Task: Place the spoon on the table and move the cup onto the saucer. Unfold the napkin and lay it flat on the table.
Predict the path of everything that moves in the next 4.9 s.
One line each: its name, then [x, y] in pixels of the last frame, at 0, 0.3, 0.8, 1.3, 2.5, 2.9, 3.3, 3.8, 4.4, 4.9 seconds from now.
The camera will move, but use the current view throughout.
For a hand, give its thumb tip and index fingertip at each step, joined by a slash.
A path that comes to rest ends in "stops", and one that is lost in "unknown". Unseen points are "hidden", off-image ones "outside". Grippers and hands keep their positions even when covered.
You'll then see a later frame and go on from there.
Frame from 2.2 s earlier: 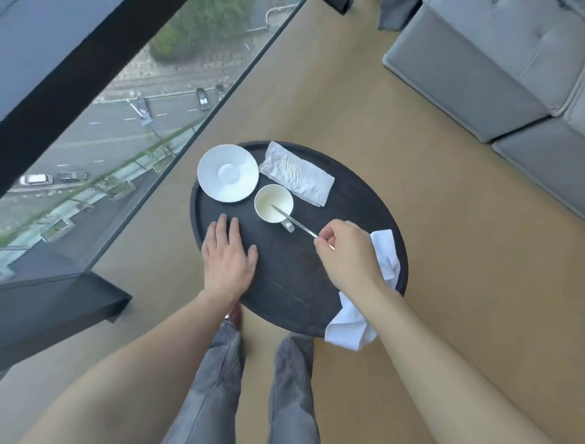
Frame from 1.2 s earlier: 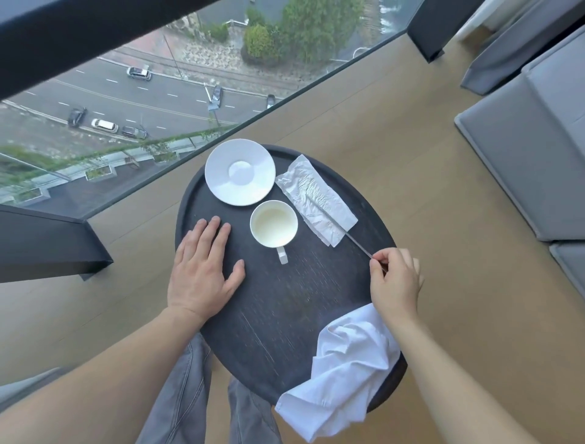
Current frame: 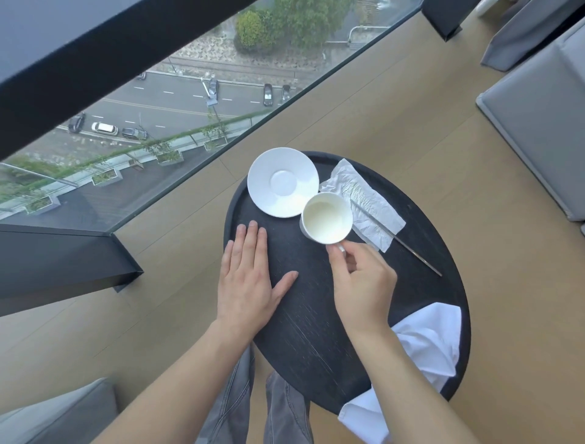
white cup with handle: [326, 219] [299, 182] [286, 172] stops
white cloth napkin: [419, 359] [419, 359] [419, 359] [419, 359] [424, 385] [434, 410] outside outside outside outside
left hand: [290, 268]/[256, 230] [290, 267]/[254, 227] [290, 267]/[255, 228] [290, 269]/[257, 229] [379, 404]/[374, 397] [385, 386]/[382, 402] [415, 391]/[405, 420] [407, 416]/[385, 443] outside/[282, 435] unknown
right hand: [337, 245]/[335, 248] [311, 208]/[310, 217] [297, 195]/[299, 203] [325, 232]/[337, 225] [447, 358]/[480, 385] [478, 360]/[483, 352] [463, 439]/[462, 404] [564, 381]/[555, 389] outside unknown

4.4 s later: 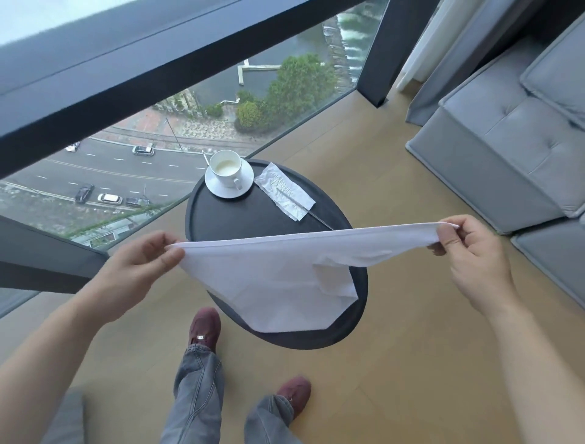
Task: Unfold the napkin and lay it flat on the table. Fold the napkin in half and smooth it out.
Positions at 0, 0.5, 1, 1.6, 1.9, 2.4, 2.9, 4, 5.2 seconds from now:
white cloth napkin: [292, 273] [289, 266] [284, 259] [277, 283] [279, 267] [279, 257] [280, 259] [288, 263] [266, 254]

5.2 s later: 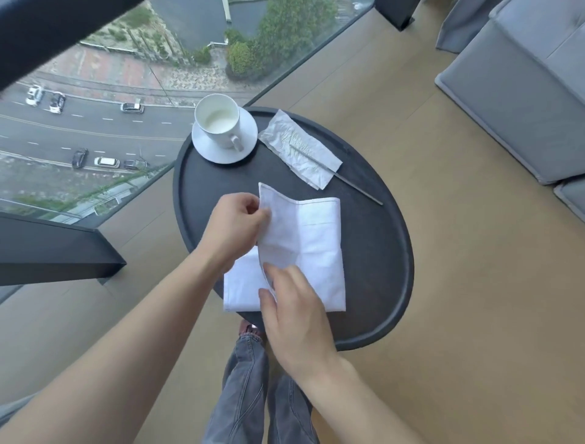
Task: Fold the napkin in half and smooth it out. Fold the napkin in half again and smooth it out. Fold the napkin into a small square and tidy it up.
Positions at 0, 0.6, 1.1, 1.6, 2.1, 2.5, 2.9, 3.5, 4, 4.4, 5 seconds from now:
white cloth napkin: [292, 254] [278, 254] [280, 255] [283, 256] [280, 260] [294, 235] [299, 142] [278, 258] stops
left hand: [264, 211]/[256, 223] [222, 221]/[224, 229] [282, 253]/[269, 223] [263, 235]/[252, 226] [297, 214]/[304, 202] [262, 194]/[236, 191] [232, 115]/[241, 122] [227, 234]/[229, 250] [223, 232]/[213, 244] [277, 265]/[277, 233] [265, 269]/[258, 230]
right hand: [268, 287]/[264, 265] [235, 313]/[233, 302] [291, 252]/[294, 224] [318, 234]/[325, 206] [316, 208]/[322, 209] [339, 200]/[344, 209] [380, 142]/[371, 144] [337, 246]/[335, 257] [335, 241]/[345, 245] [292, 259]/[294, 232] [309, 268]/[336, 236]

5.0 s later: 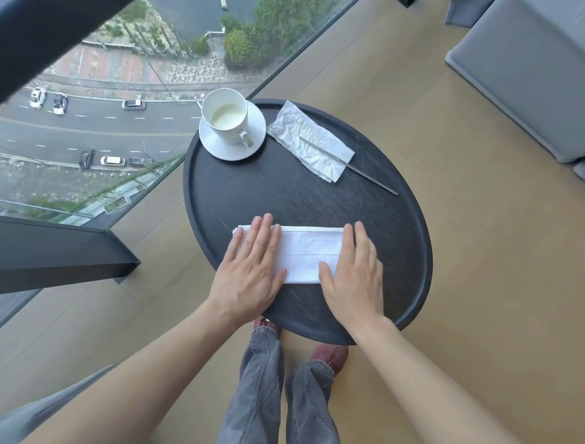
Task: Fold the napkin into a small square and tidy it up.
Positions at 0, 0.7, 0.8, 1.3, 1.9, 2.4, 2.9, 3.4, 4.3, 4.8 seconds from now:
white cloth napkin: [293, 255] [322, 252] [332, 251] [307, 250] [300, 250] [304, 248] [302, 264] [310, 249] [284, 187] [284, 183]
left hand: [280, 266]/[271, 227] [318, 272]/[315, 231] [329, 271]/[324, 231] [287, 265]/[276, 225] [273, 262]/[262, 221] [300, 264]/[288, 225] [299, 248]/[292, 232] [300, 240]/[287, 237] [263, 194]/[273, 161] [269, 199]/[274, 164]
right hand: [325, 264]/[351, 230] [368, 263]/[366, 251] [378, 261]/[374, 248] [330, 264]/[327, 237] [315, 265]/[308, 245] [308, 265]/[319, 228] [315, 243]/[313, 221] [326, 245]/[338, 238] [280, 213]/[307, 191] [278, 206]/[305, 185]

